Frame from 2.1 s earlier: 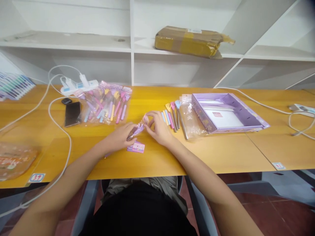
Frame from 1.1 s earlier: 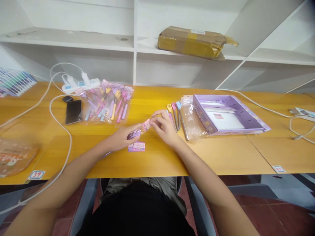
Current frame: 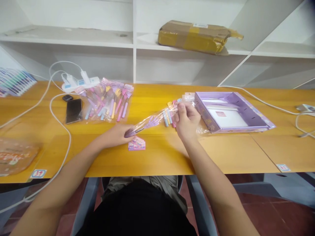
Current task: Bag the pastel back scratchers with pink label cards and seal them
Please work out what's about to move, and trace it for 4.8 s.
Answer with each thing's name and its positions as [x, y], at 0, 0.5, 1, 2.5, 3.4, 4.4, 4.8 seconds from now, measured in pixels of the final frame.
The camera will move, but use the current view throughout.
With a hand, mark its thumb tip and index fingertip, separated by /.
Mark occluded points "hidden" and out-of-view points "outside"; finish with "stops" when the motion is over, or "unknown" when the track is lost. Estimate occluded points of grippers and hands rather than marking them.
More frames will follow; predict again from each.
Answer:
purple back scratcher: [138, 129] [142, 129] [140, 127] [149, 133] [167, 126] [216, 101] [181, 115]
purple handle grip: hidden hidden hidden [137, 133] [135, 129] [130, 123] [131, 126]
clear plastic bag: [155, 119] [193, 101] [200, 115] [195, 115] stops
left hand: [135, 137]/[131, 138] [138, 133]/[134, 136] [137, 131]/[135, 135] [137, 135]/[135, 138] [134, 129]/[131, 134] [130, 126]/[129, 128] [132, 128]/[129, 132]
right hand: [181, 105]/[175, 108] [194, 100]/[184, 102] [201, 104]/[201, 106] [139, 131]/[145, 141] [163, 123]/[176, 130] [217, 96]/[217, 103] [180, 105]/[185, 107]

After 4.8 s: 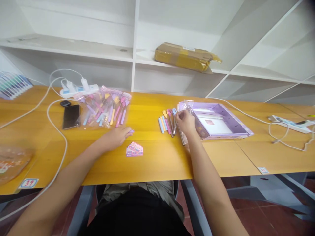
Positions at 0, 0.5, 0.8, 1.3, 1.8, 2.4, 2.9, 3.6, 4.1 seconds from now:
purple handle grip: [130, 132] [131, 129] [134, 133] [156, 121] [157, 123] hidden hidden hidden [155, 124]
purple handle grip: hidden hidden hidden hidden hidden hidden [134, 136] [128, 144] hidden
clear plastic bag: hidden hidden hidden hidden hidden [145, 123] [141, 122] [143, 124] [122, 146]
pink label card: hidden hidden hidden hidden hidden [154, 111] [153, 104] [159, 101] [141, 122]
pink back scratcher: [120, 113] [120, 113] [120, 113] [120, 113] [120, 113] [140, 127] [130, 130] [125, 117] [125, 117]
clear plastic bag: hidden hidden hidden hidden hidden [142, 125] [132, 128] [126, 115] [126, 115]
pink label card: hidden hidden hidden hidden hidden [152, 112] [147, 111] [132, 102] [132, 102]
left hand: [131, 133]/[128, 137] [133, 130]/[132, 134] [137, 132]/[135, 134] [117, 121]/[118, 117] [120, 125]/[116, 123] [131, 137]/[130, 137] [133, 132]/[135, 130] [130, 124]/[131, 123] unknown
right hand: [175, 113]/[179, 116] [165, 116]/[167, 119] [135, 142]/[134, 128] [156, 126]/[155, 120] [157, 123]/[156, 123] [148, 123]/[149, 118] [147, 126]/[145, 119] [147, 132]/[143, 131] [145, 135]/[138, 134]

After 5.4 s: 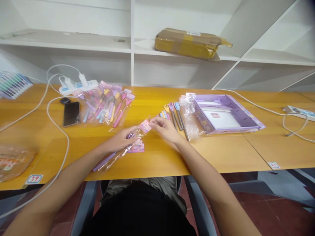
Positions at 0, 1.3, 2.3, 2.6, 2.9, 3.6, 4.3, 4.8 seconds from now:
purple back scratcher: [122, 146] [142, 137] [140, 136] [141, 136] [140, 134] [141, 130] [149, 135] [149, 133]
purple handle grip: [101, 165] [123, 152] [122, 152] [123, 151] [123, 150] [124, 147] [135, 137] [136, 132]
clear plastic bag: [123, 147] [166, 118] [185, 112] [188, 111] [192, 114] stops
pink label card: [145, 127] [138, 144] stops
left hand: [140, 138]/[145, 127] [142, 144]/[143, 147] [137, 144]/[143, 145] [138, 144]/[143, 144] [138, 142]/[143, 143] [139, 137]/[143, 136] [138, 138]/[136, 140] [135, 132]/[136, 136]
right hand: [149, 123]/[151, 126] [187, 101]/[179, 104] unknown

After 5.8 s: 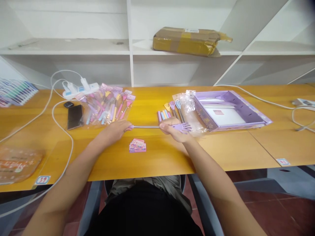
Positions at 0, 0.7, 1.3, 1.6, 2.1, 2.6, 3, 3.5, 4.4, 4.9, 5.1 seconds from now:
purple back scratcher: [162, 127] [165, 120] [161, 125] [155, 123] [150, 122] [124, 125] [138, 116] [180, 114] stops
purple handle grip: [130, 128] [121, 125] [122, 132] [123, 131] [130, 134] [134, 130] [131, 131] [130, 130] [138, 128] [158, 118] [159, 117]
left hand: [128, 128]/[130, 132] [128, 126]/[129, 128] [135, 134]/[134, 133] [134, 134]/[134, 134] [141, 138]/[137, 137] [136, 136]/[135, 135] [134, 133]/[133, 135] [136, 131]/[134, 136] [139, 128]/[138, 129] [124, 123]/[123, 119] [124, 125]/[124, 122]
right hand: [159, 125]/[171, 132] [168, 117]/[177, 127] [161, 121]/[168, 129] [174, 108]/[168, 124] [144, 130]/[148, 132] [138, 132]/[137, 129] [152, 120]/[150, 120] [187, 122]/[189, 122] [139, 133]/[144, 136] [158, 119]/[160, 118] [159, 117]/[162, 119]

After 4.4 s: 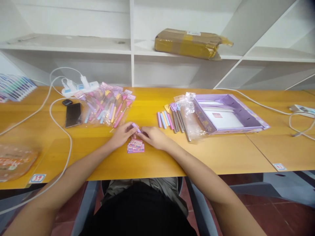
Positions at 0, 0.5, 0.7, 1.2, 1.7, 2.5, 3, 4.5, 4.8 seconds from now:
purple handle grip: [137, 128] [157, 119] stops
pink back scratcher: [122, 114] [122, 114] [124, 116] [125, 135] [126, 145] [129, 135] [130, 136] [127, 134] [119, 125]
clear plastic bag: [124, 112] [124, 112] [125, 114] [128, 133] [128, 144] [133, 133] [134, 135] [131, 133] [126, 124]
pink label card: [131, 98] [131, 98] [132, 100] [145, 117] [150, 126] [143, 126] [144, 126] [144, 126] [149, 128]
left hand: [138, 128]/[137, 129] [122, 123]/[122, 119] [123, 125]/[123, 122] [128, 126]/[123, 118] [137, 140]/[135, 130] [137, 137]/[140, 133] [138, 139]/[142, 137] [136, 136]/[140, 132] [129, 126]/[129, 124]
right hand: [138, 133]/[143, 136] [157, 119]/[160, 118] [158, 117]/[161, 120] [153, 120]/[156, 125] [147, 128]/[152, 124] [140, 132]/[141, 128] [143, 130]/[145, 127] [149, 123]/[149, 125] [152, 125]/[152, 127]

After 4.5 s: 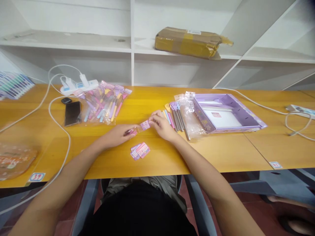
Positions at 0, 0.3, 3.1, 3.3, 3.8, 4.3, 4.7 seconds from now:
pink back scratcher: [129, 132] [123, 123] [139, 127] [139, 125] [151, 133] [152, 130] [154, 129]
clear plastic bag: [133, 131] [128, 122] [191, 115] [194, 113] stops
pink label card: [145, 125] [150, 127] [145, 152] stops
left hand: [136, 135]/[140, 131] [130, 125]/[129, 123] [135, 132]/[134, 135] [135, 130]/[136, 131] [137, 136]/[138, 137] [137, 133]/[137, 136] [136, 134]/[137, 136]
right hand: [149, 122]/[149, 124] [152, 124]/[152, 127] [186, 109]/[186, 108] [182, 105]/[180, 105] [137, 134]/[138, 141] [140, 128]/[148, 135] [144, 128]/[155, 133]

